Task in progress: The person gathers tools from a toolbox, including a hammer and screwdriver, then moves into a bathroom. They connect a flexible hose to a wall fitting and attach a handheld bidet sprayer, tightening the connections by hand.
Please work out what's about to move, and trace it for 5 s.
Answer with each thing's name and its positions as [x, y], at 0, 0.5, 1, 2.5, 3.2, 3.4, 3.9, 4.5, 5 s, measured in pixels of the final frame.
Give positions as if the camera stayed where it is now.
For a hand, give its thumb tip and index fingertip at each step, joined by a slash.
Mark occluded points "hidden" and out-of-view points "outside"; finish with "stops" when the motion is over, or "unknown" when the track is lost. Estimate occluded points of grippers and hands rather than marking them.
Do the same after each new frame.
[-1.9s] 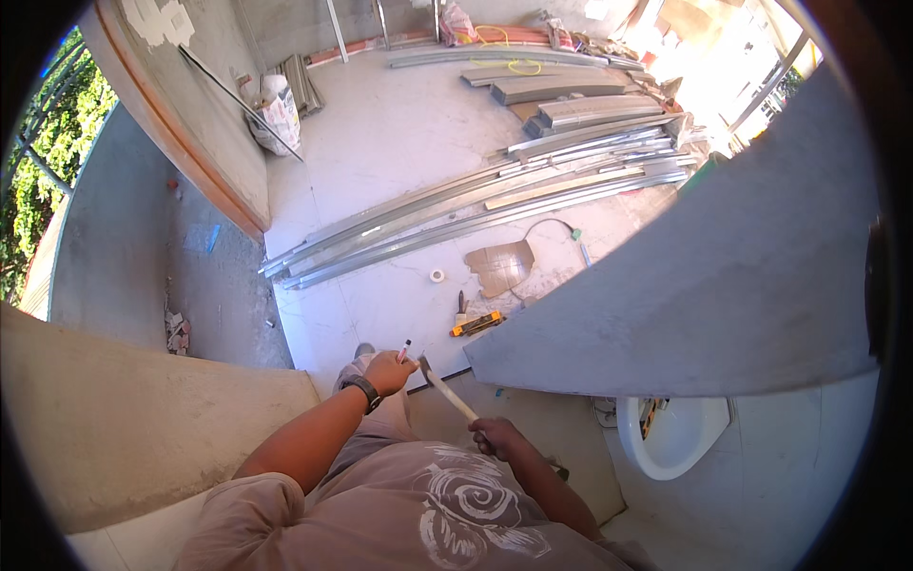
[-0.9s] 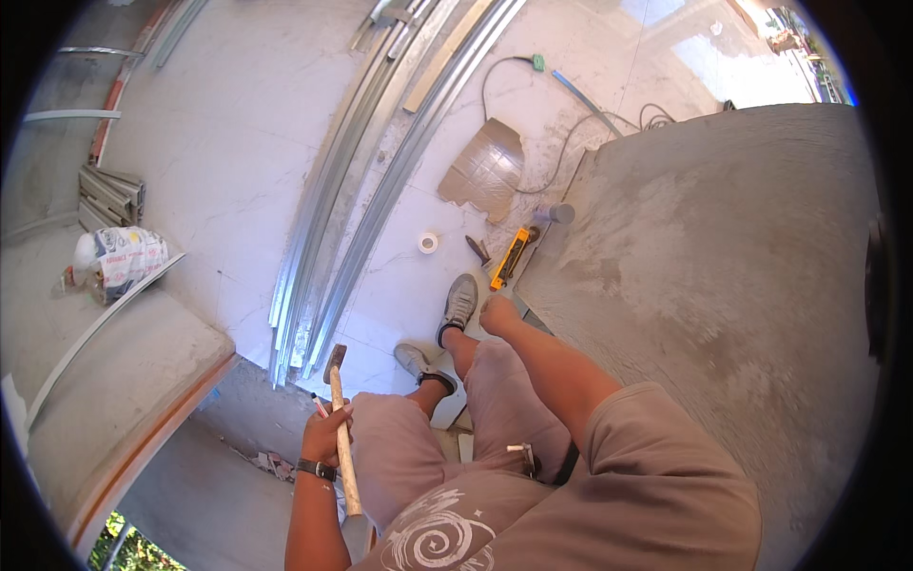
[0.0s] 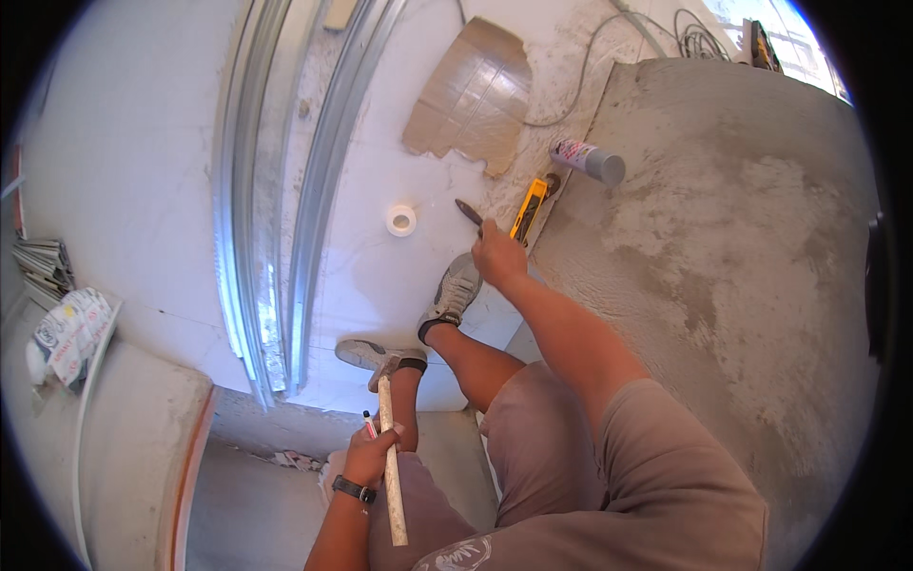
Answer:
wooden-handled hammer: [391, 454] [174, 528] [76, 181] hidden hidden hidden hidden hidden hidden
left hand: [398, 428]/[396, 433] [199, 552]/[190, 543] [73, 169]/[83, 184] unknown
right hand: [482, 244]/[488, 236] [574, 310]/[568, 295] [784, 79]/[773, 93] unknown

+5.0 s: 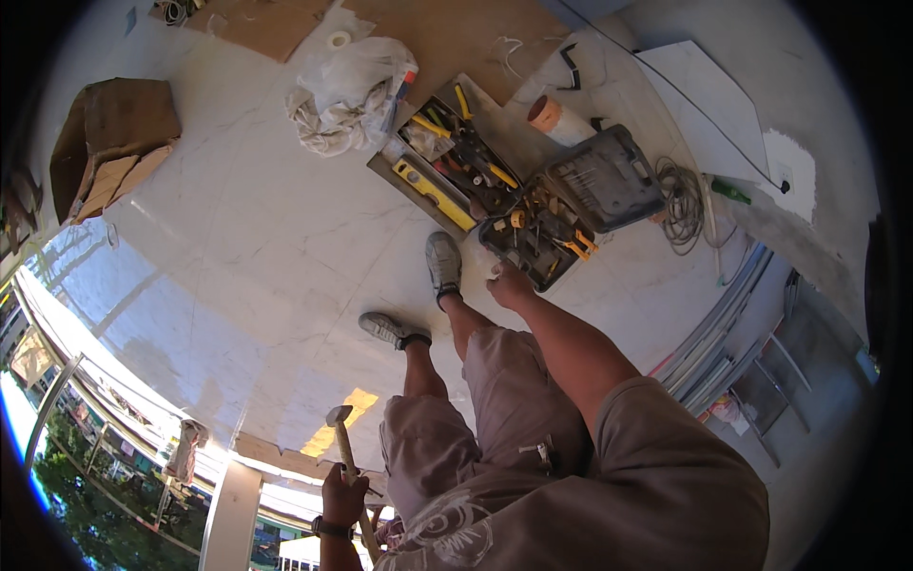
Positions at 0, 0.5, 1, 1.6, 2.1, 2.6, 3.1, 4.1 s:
wooden-handled hammer: [354, 482] [356, 436] [369, 399] [363, 391] [360, 391] [323, 426] [284, 475] [261, 473]
yellow-handled rivet tool: [459, 130] [459, 130] [448, 148] [458, 145] [463, 144] [455, 150] stops
left hand: [365, 480]/[353, 476] [371, 442]/[359, 439] [383, 406]/[374, 405] [379, 400]/[373, 397] [377, 404]/[369, 400] [336, 435]/[324, 431] [296, 492]/[294, 487] [271, 485]/[269, 484]
right hand: [486, 282]/[495, 270] [474, 189]/[489, 167] [472, 175]/[478, 155] [476, 176]/[487, 166] [484, 173]/[499, 161] [474, 282]/[485, 265] [519, 401]/[531, 393] [523, 408]/[533, 396]

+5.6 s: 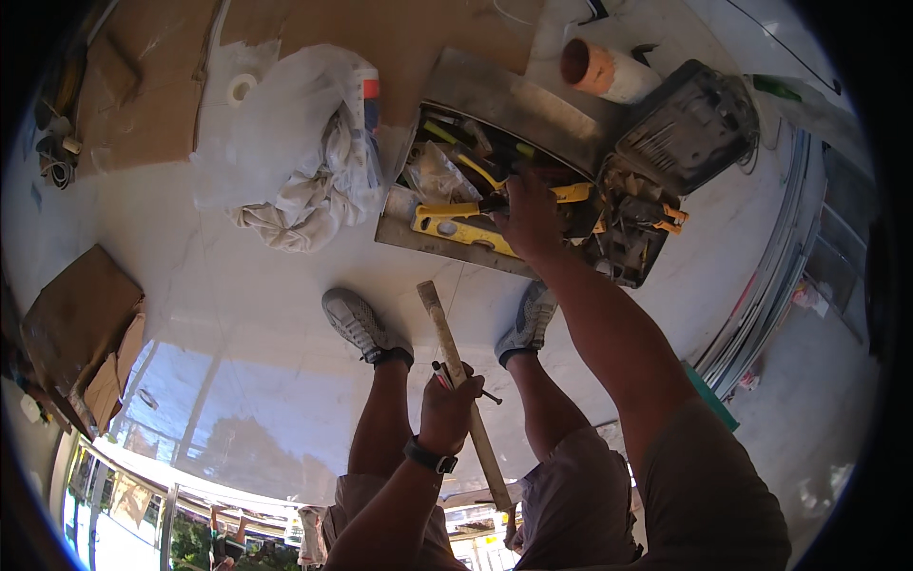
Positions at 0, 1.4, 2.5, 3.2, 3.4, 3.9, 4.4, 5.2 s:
yellow-handled rivet tool: [482, 197] [461, 236] [458, 240] stops
small clear plastic packet: [437, 174] [437, 174] [437, 174] [425, 178] [419, 195] stops
large adjustable wrench: hidden hidden hidden [435, 152] [435, 152] [435, 152] [435, 152] [455, 153]
left hand: [478, 380]/[470, 378] [484, 382]/[476, 377] [496, 378]/[486, 367] stops
right hand: [495, 214]/[507, 178] [491, 264]/[488, 231] [486, 264]/[487, 255] [439, 210]/[445, 175] [433, 228]/[433, 205] [492, 179]/[505, 150] [504, 172]/[507, 149] [500, 201]/[499, 161]

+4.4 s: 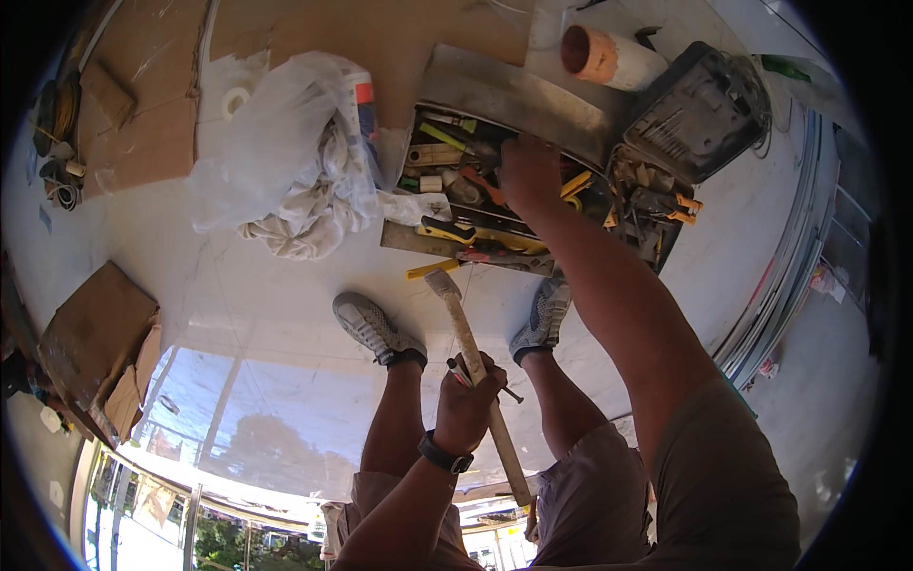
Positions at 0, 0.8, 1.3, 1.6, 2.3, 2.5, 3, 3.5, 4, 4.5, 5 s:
yellow utility knife: [575, 184] [575, 184] [588, 191] [588, 189] hidden hidden hidden hidden [587, 233] stops
large adjustable wrench: [437, 154] [455, 153] stops
red-handled pliers: hidden hidden [500, 181] [501, 186] [502, 198] [499, 205] [503, 220] stops
small reddish-handled screwdriver: hidden hidden hidden hidden hidden hidden hidden [498, 182] [523, 186] [547, 176] [543, 245]
right hand: [509, 169]/[510, 145] [506, 199]/[502, 159] [504, 200]/[530, 165] [505, 181]/[532, 158] [518, 190]/[524, 179] [508, 197]/[514, 182] [497, 180]/[500, 183] [504, 199]/[513, 197] [526, 178]/[525, 185] [563, 175]/[571, 177] [554, 258]/[545, 248]

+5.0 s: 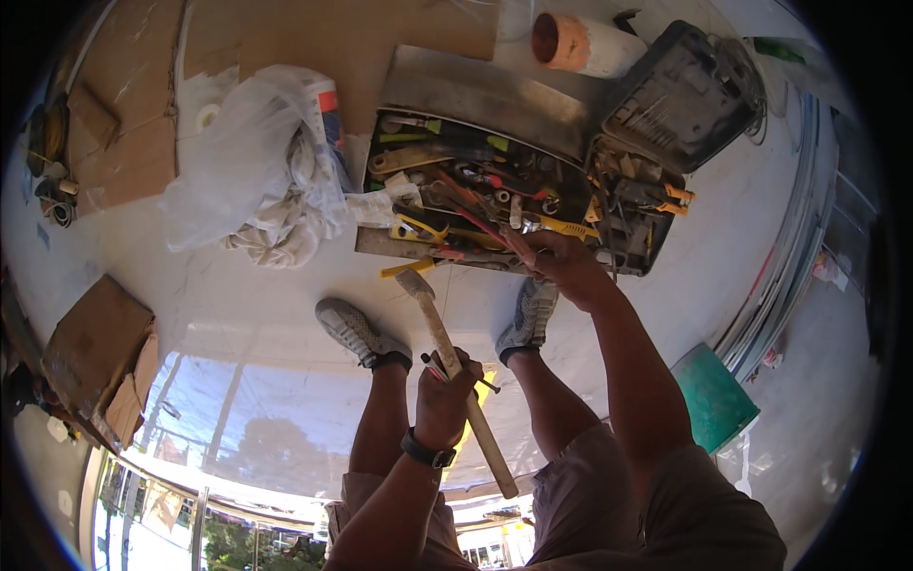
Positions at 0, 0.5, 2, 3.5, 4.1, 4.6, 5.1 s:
wooden-handled hammer: [458, 383] [458, 379] [288, 565] [142, 469] [30, 424] hidden hidden
white marker with black cap: [434, 367] [434, 365] [253, 570] hidden hidden hidden hidden
long dark screw: [488, 384] [488, 383] outside hidden hidden hidden hidden
small reddish-handled screwdriver: [516, 244] [499, 251] [459, 491] hidden hidden hidden hidden
left hand: [475, 369]/[466, 359] [475, 368]/[465, 358] outside/[279, 569] [129, 477]/[144, 478] unknown
right hand: [527, 257]/[520, 248] [518, 276]/[512, 259] [473, 518]/[480, 479] unknown

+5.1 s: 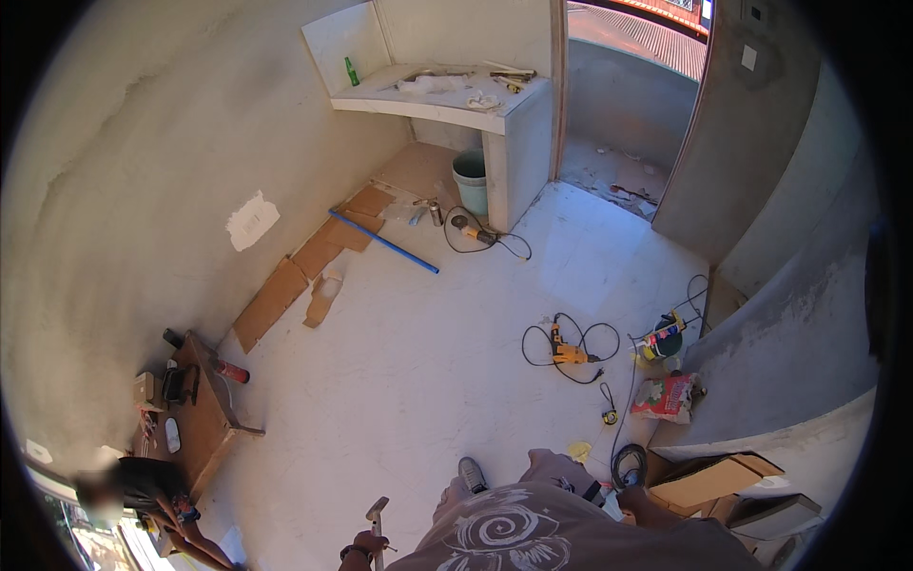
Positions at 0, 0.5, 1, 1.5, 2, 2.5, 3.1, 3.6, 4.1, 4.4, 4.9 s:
wooden-handled hammer: [378, 542] [375, 414] [402, 295] [428, 197] [463, 106] [489, 104] [493, 90] stops
white marker with black cap: hidden hidden hidden [424, 183] [459, 96] [488, 97] [482, 72] [466, 72] stops
long dark screw: [430, 547] [389, 413] [416, 291] [440, 191] [475, 102] hidden hidden hidden hidden hidden hidden
small reddish-handled screwdriver: hidden hidden [574, 196] [519, 92] hidden hidden hidden hidden hidden hidden hidden
long yellow-and-black screwdriver: [508, 86] [508, 86] [508, 86] [508, 86] [513, 84] [520, 81] [496, 73] [484, 72] stops
left hand: [387, 542]/[379, 546] [389, 406]/[380, 411] [437, 323]/[429, 332] [437, 186]/[431, 188] [471, 97]/[464, 100] [495, 97]/[484, 99] [490, 68]/[495, 74] [471, 68]/[478, 73] [461, 66]/[468, 74] stops
right hand: [622, 507]/[622, 503] [597, 418]/[598, 422] [569, 200]/[576, 208] [518, 94]/[524, 97] [515, 86]/[516, 90] [525, 82]/[519, 87] [501, 75]/[504, 82] [487, 71]/[489, 78] stops

